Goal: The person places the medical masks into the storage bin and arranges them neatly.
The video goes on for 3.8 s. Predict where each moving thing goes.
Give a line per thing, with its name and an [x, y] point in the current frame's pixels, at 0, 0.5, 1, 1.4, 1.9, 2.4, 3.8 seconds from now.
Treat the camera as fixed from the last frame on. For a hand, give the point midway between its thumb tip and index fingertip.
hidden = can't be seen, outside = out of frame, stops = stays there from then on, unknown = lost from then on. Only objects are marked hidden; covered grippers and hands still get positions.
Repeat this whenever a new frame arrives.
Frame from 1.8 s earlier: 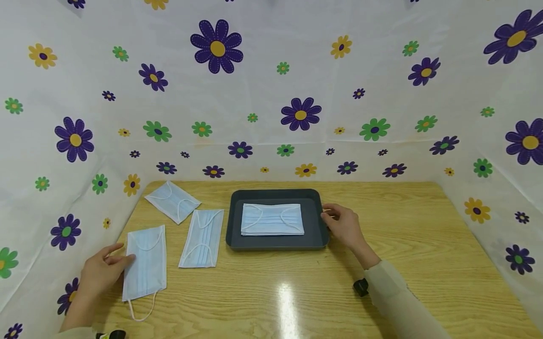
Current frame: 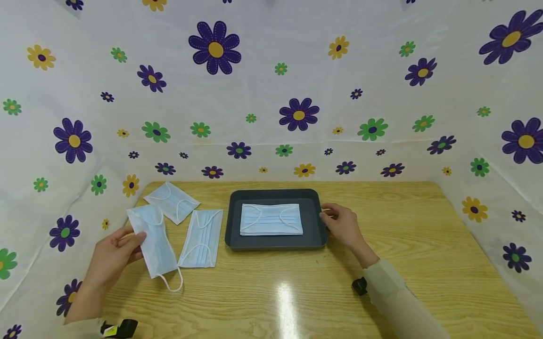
light blue medical mask: [154, 241] [168, 226] [192, 210] [207, 206] [226, 198] [236, 195] [243, 211]
left hand: [151, 226] [164, 214] [186, 201] [202, 199] [222, 193] [235, 192] [216, 199]

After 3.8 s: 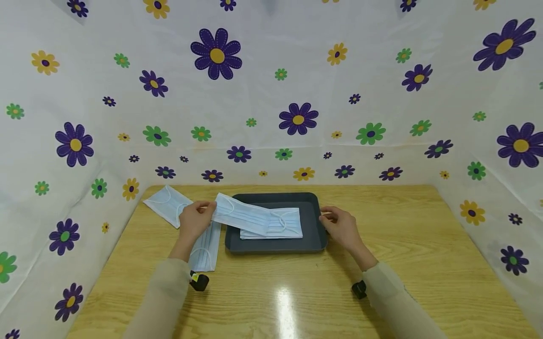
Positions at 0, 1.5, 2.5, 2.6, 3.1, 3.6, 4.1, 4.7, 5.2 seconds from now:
light blue medical mask: [243, 215] [242, 214] [244, 210] [244, 210] [255, 208] [265, 210] [269, 213] [271, 216] [271, 220]
left hand: [216, 202] [221, 206] [223, 206] [224, 206] [235, 204] [245, 206] [250, 208] stops

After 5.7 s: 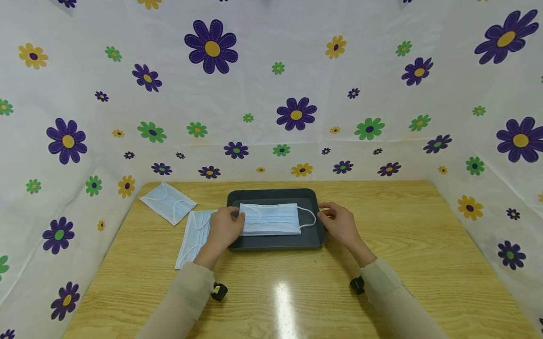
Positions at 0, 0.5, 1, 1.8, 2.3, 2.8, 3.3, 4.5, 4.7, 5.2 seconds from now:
left hand: [244, 210] [244, 211] [271, 211] [304, 223] [303, 227] [288, 219] [284, 213] [223, 209] [212, 212] [193, 224]

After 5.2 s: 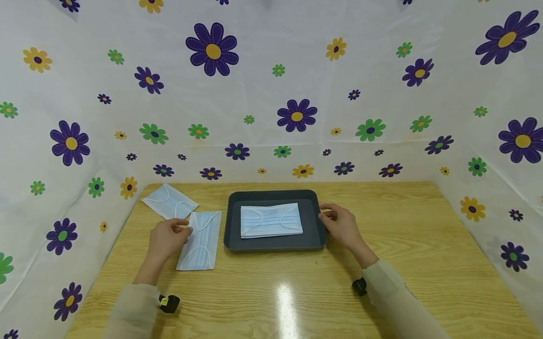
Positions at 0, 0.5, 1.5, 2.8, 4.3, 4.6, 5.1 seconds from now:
light blue medical mask: [200, 241] [199, 241] [201, 241] [205, 241] [197, 227] [205, 224] [224, 218]
left hand: [194, 225] [190, 229] [192, 236] [191, 224] [195, 210] [204, 205] [225, 199]

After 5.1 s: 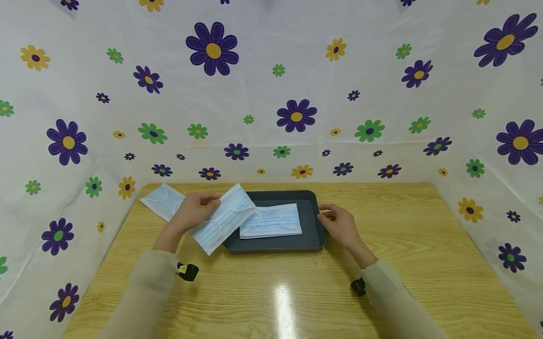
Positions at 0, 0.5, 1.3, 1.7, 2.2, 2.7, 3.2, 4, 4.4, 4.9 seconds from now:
light blue medical mask: [223, 218] [235, 216] [255, 215] [252, 210] [267, 216] [271, 221] stops
left hand: [224, 199] [237, 197] [258, 199] [257, 195] [273, 201] [279, 204] [277, 203] [278, 204] [278, 203] [267, 198]

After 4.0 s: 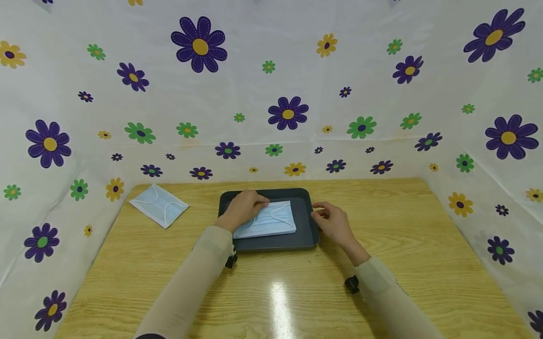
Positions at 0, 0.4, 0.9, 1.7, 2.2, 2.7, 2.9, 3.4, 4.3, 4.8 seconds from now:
light blue medical mask: [159, 205] [159, 205] [159, 205] [159, 205] [159, 205] [158, 206] [158, 205] [159, 205] [163, 211] [170, 214]
left hand: [271, 203] [271, 202] [260, 197] [207, 191] [168, 203] [159, 211] [157, 212] [154, 214] [153, 218] [159, 211]

